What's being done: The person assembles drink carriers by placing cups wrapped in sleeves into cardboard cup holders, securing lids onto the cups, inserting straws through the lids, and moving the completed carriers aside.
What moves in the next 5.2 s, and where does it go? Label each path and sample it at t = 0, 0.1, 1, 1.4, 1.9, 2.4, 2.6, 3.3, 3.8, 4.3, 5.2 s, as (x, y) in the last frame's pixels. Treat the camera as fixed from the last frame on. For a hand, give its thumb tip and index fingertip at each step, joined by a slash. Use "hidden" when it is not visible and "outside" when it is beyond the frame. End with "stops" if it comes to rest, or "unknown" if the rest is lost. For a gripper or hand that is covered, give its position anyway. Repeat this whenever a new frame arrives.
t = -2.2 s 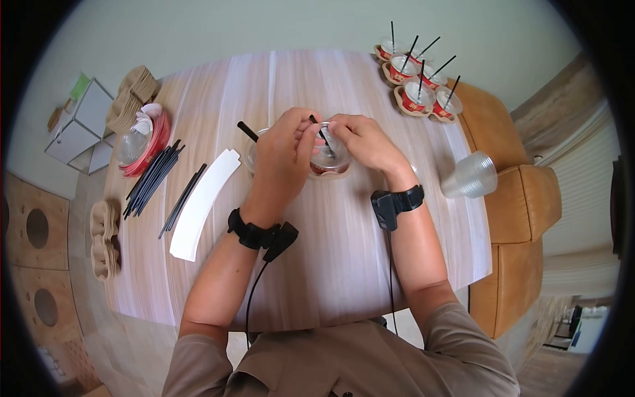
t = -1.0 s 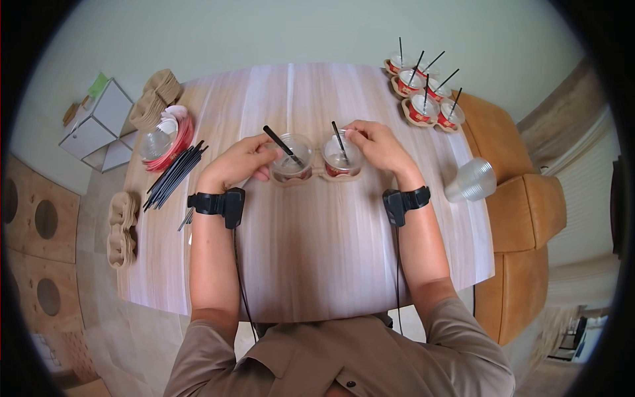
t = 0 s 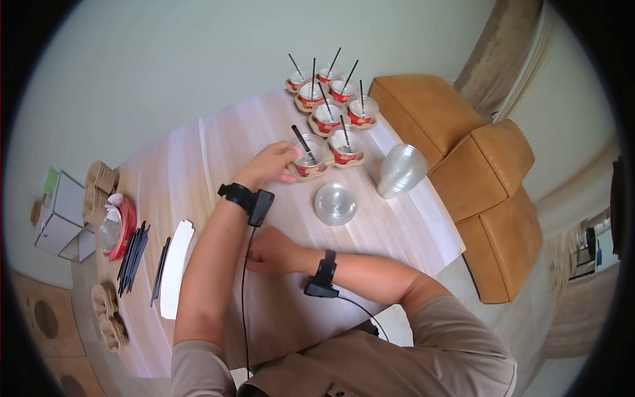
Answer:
cardboard carrier with two lidded cups: (326, 158) (341, 152) (360, 143) stops
thin black straw: (345, 133) (359, 131) (380, 122) stops
two-slot cardboard cup holder: (109, 316) (109, 316) (109, 316) (109, 316) (109, 316) (108, 311) (108, 311) (89, 256) (244, 208) (244, 212) (231, 188)
clear plastic cup: hidden hidden hidden hidden hidden hidden hidden hidden hidden (397, 170) (212, 256)
left hand: (300, 151)/(298, 152) (315, 146)/(312, 148) (326, 123)/(309, 137) (328, 126)/(318, 135) (181, 231)/(168, 206) (112, 304)/(93, 297) (111, 303)/(93, 297) (115, 265)/(92, 245) (264, 225)/(248, 181) (231, 248)/(216, 195) (185, 229)/(167, 211)
right hand: (249, 262)/(252, 260) (249, 262)/(250, 258) (249, 262)/(238, 252) (248, 260)/(236, 249) (246, 258)/(251, 257) (246, 254)/(251, 258) (247, 254)/(252, 257) (258, 223)/(267, 225) (374, 134)/(375, 140) (409, 150)/(413, 146) (282, 184)/(272, 180)

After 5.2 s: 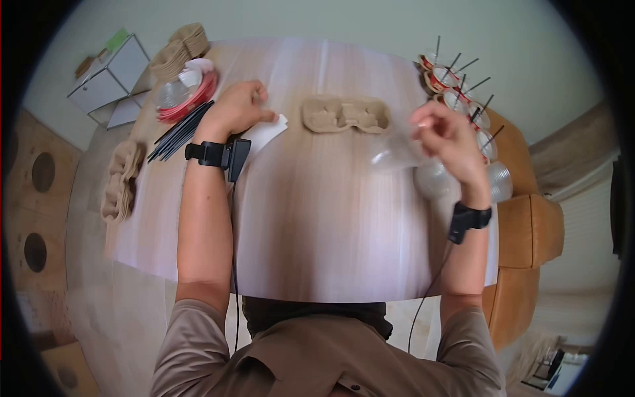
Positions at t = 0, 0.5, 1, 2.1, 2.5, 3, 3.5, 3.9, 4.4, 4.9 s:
clear plastic cup: (399, 147) (349, 146) (366, 136) stops
red sleeve with gold lettering and white back: (260, 139) (257, 142) (242, 146) (363, 169) (359, 172) (359, 146) (359, 143) (357, 144) (358, 149) (357, 154)
left hand: (279, 122)/(265, 97) (273, 147)/(262, 123) (268, 131)/(253, 117) (303, 171)/(314, 167) (305, 177)/(305, 174) (304, 144)/(306, 152) (298, 142)/(301, 147) (296, 145)/(300, 149) (300, 150)/(306, 153) (300, 152)/(304, 155)
right hand: (423, 132)/(417, 124) (371, 140)/(373, 139) (376, 122)/(375, 123) (394, 173)/(390, 168) (389, 174)/(389, 168) (400, 150)/(398, 153) (403, 146)/(400, 146) (403, 147)/(398, 146) (403, 152)/(400, 153) (403, 157)/(401, 157)

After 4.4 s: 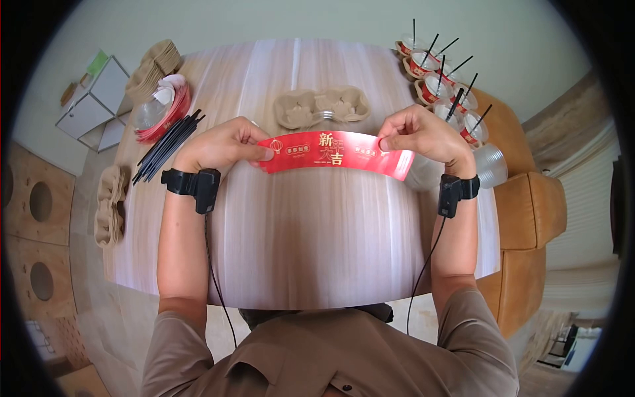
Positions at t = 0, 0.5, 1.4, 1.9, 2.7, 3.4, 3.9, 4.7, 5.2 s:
clear plastic cup: (323, 122) (323, 122) (323, 122) (323, 122) (338, 154) (326, 172) (321, 172) (327, 167) (337, 164)
red sleeve with gold lettering and white back: (332, 149) (332, 154) (334, 159) (332, 156) (332, 171) (325, 177) (317, 181) (329, 175) (338, 175)
left hand: (272, 157)/(280, 159) (273, 159)/(279, 161) (278, 165)/(282, 167) (292, 166)/(286, 168) (308, 159)/(308, 156) (310, 155)/(308, 155) (315, 154)/(321, 150) (325, 147)/(324, 169) (308, 128)/(309, 121)
right hand: (381, 146)/(378, 147) (382, 152)/(380, 151) (382, 159)/(384, 156) (364, 112)/(380, 133) (352, 148)/(344, 132) (337, 160)/(329, 153) (327, 155)/(318, 142) (336, 153)/(338, 147) (340, 148)/(346, 143)

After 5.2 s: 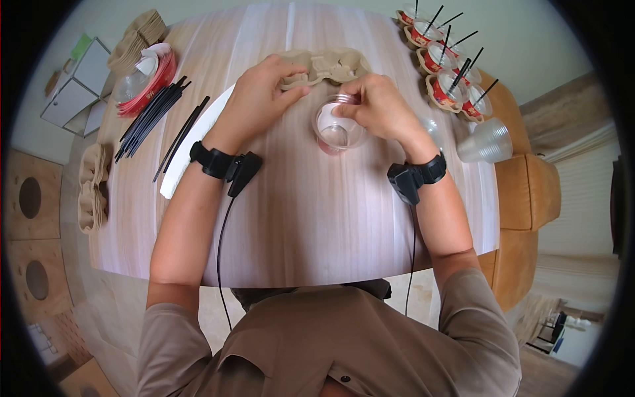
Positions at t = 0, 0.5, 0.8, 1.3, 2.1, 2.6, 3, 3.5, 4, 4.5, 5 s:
two-slot cardboard cup holder: (319, 67) (333, 92) (342, 107) (341, 105) (341, 103) (342, 103) (341, 104) (341, 104) (340, 103) (331, 86) (320, 65)
clear plastic cup: (339, 125) (382, 91) (378, 97) (373, 99) (373, 99) (373, 101) (373, 101) (373, 101) (372, 100) (357, 60) (357, 60)
red sleeve with gold lettering and white back: (336, 140) (376, 105) (376, 113) (371, 114) (370, 113) (370, 113) (370, 114) (369, 114) (368, 112) (354, 72) (354, 72)
left hand: (305, 88)/(305, 82) (298, 107)/(303, 99) (305, 122)/(310, 113) (306, 121)/(311, 112) (304, 120)/(311, 113) (303, 120)/(310, 112) (302, 119)/(309, 112) (299, 119)/(308, 112) (300, 118)/(307, 111) (298, 110)/(305, 100) (278, 91)/(282, 72)
right hand: (339, 111)/(346, 107) (383, 78)/(390, 81) (381, 83)/(390, 84) (375, 88)/(383, 87) (374, 88)/(382, 89) (374, 90)/(375, 82) (373, 91)/(371, 86) (365, 90)/(366, 85) (365, 88)/(365, 84) (481, 63)/(477, 60) (496, 126)/(498, 123)

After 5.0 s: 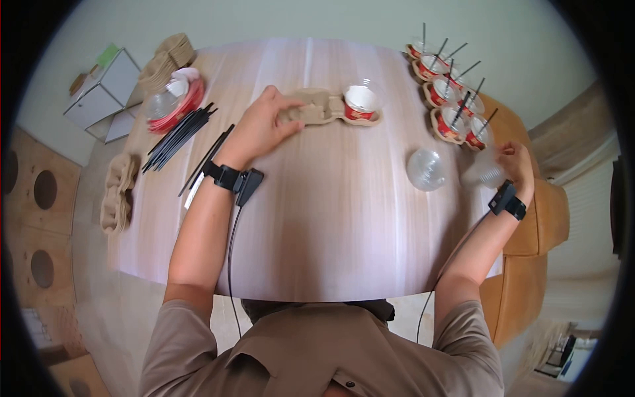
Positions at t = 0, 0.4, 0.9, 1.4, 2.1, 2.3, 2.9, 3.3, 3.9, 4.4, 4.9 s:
clear plastic cup: (489, 167) (489, 168) (491, 168) (496, 162) (351, 141) (347, 147) (345, 154) stops
red sleeve with lucky cat and white back: (198, 181) (234, 154) (238, 151) (242, 147) (260, 125) (291, 130) (332, 129) (335, 122) (337, 125) (338, 127) (335, 130)
left hand: (296, 125)/(301, 107) (258, 144)/(250, 119) (257, 146)/(249, 122) (257, 141)/(254, 120) (255, 101)/(268, 66) (261, 107)/(282, 71) (285, 116)/(290, 87) (288, 117)/(290, 89) (289, 119)/(293, 94) (291, 121)/(294, 100) (286, 126)/(293, 105)
right hand: (498, 153)/(501, 150) (502, 158)/(503, 156) (507, 159)/(507, 161) (511, 153)/(510, 157) (359, 127)/(375, 138) (354, 136)/(368, 142) (361, 130)/(364, 136) (375, 110)/(374, 124) (374, 132)/(376, 132) (374, 134)/(377, 134) (370, 138)/(373, 136)

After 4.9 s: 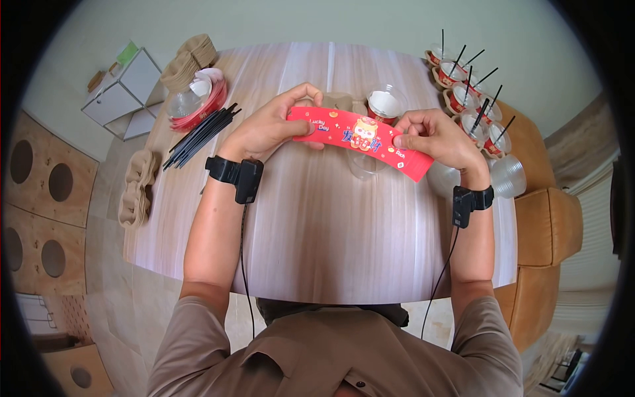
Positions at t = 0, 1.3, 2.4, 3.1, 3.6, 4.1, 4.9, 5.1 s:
red sleeve with lucky cat and white back: (363, 135) (362, 139) (361, 144) (360, 149) (359, 152) (355, 164) stops
left hand: (313, 129)/(320, 109) (315, 131)/(321, 115) (311, 142)/(322, 128) (311, 148)/(323, 138) (311, 152)/(320, 142) (306, 164)/(320, 160) stops
right hand: (394, 143)/(397, 142) (395, 144)/(398, 144) (397, 145)/(402, 149) (395, 142)/(400, 151) (394, 144)/(399, 151) (392, 154)/(400, 160) (387, 163)/(396, 166) (387, 163)/(396, 164)

